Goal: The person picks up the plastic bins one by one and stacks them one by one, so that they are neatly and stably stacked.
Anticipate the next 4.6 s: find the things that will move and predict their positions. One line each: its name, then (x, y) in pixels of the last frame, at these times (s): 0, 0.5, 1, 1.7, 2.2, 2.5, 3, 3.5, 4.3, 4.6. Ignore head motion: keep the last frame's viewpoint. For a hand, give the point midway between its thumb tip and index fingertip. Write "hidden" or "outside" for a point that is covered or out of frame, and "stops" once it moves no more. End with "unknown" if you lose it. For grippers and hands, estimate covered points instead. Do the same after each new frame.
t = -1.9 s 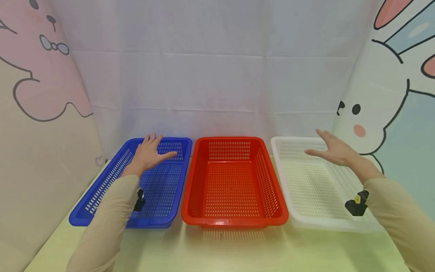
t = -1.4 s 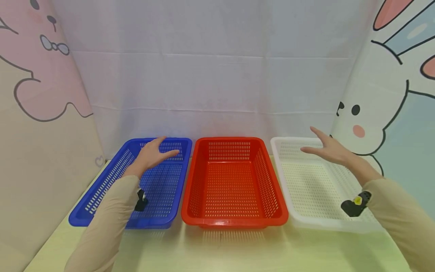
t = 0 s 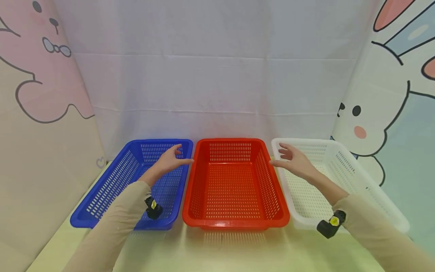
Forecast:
left hand: (185, 153) (189, 161) (190, 164) (193, 171) (194, 174) (194, 176) (195, 183) (196, 183) (193, 174) (192, 170)
right hand: (274, 154) (269, 162) (264, 164) (263, 172) (268, 177) (268, 177) (269, 176) (272, 175) (272, 172) (270, 169)

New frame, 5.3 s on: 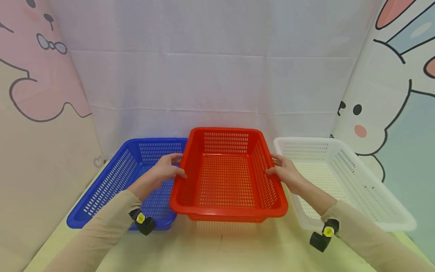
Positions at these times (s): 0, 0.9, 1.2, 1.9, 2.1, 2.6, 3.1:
red plastic bin: (228, 175) (217, 163) (213, 160) (200, 157) (195, 155) (183, 155) (170, 156)
left hand: (183, 165) (170, 153) (165, 150) (152, 149) (149, 149) (138, 148) (126, 146)
right hand: (267, 162) (261, 149) (258, 146) (247, 140) (244, 139) (231, 140) (218, 143)

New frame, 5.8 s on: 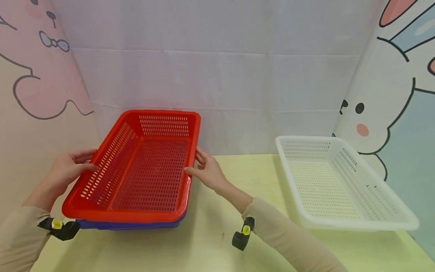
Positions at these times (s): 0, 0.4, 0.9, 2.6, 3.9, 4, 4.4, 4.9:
red plastic bin: (142, 168) (142, 172) (143, 177) (146, 183) (147, 183) (147, 183) (147, 184) (152, 183)
blue plastic bin: (130, 225) (130, 225) (130, 225) (130, 225) (139, 228) (139, 228) (139, 228) (147, 226)
left hand: (97, 158) (99, 164) (102, 168) (106, 179) (107, 179) (108, 179) (108, 180) (114, 178)
right hand: (188, 155) (188, 158) (189, 161) (189, 168) (189, 171) (188, 172) (189, 173) (194, 173)

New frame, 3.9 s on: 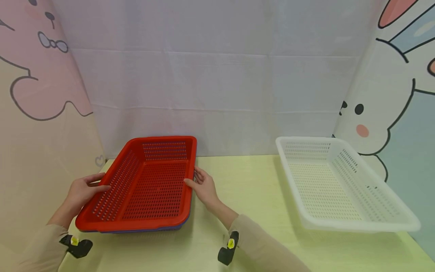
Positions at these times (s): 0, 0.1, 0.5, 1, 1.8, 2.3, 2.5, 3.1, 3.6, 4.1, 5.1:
red plastic bin: (146, 185) (146, 185) (147, 185) (152, 184) (158, 183) (163, 182) (165, 181) (171, 181) (174, 180) (177, 180) (180, 180)
blue plastic bin: (139, 230) (139, 230) (140, 231) (148, 229) (154, 228) (159, 227) (162, 227) (168, 226) (172, 225) (176, 225) (178, 224)
left hand: (106, 181) (106, 181) (107, 181) (113, 180) (121, 178) (126, 177) (128, 177) (134, 176) (138, 175) (141, 175) (145, 175)
right hand: (189, 173) (188, 174) (189, 174) (194, 174) (201, 174) (205, 173) (208, 173) (213, 173) (217, 173) (220, 173) (222, 173)

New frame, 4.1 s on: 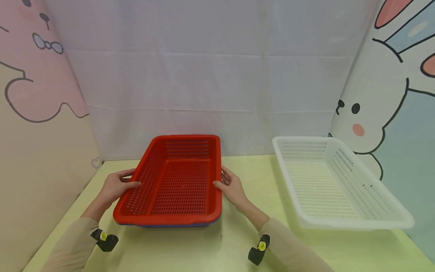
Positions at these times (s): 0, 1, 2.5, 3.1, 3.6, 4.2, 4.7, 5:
blue plastic bin: (173, 226) (175, 226) (172, 201) stops
left hand: (137, 176) (142, 176) (203, 137) (231, 138) (257, 146) (273, 159) (280, 171) (285, 177)
right hand: (217, 173) (220, 173) (271, 151) (297, 150) (320, 155) (349, 163) (376, 174) (383, 181)

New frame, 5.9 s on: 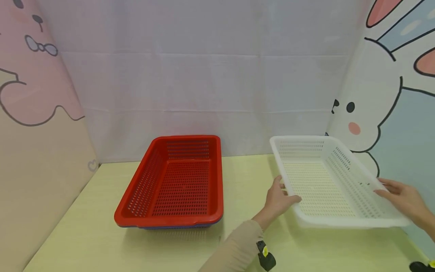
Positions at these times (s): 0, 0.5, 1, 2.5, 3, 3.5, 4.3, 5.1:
white plastic bin: (327, 182) (327, 183) (321, 182) (294, 165) (282, 162) (271, 155) (247, 151) (217, 151)
left hand: (290, 186) (289, 187) (280, 186) (247, 167) (234, 165) (222, 157) (198, 154) (166, 156)
right hand: (377, 184) (378, 184) (368, 182) (336, 163) (324, 158) (315, 151) (296, 146) (265, 148)

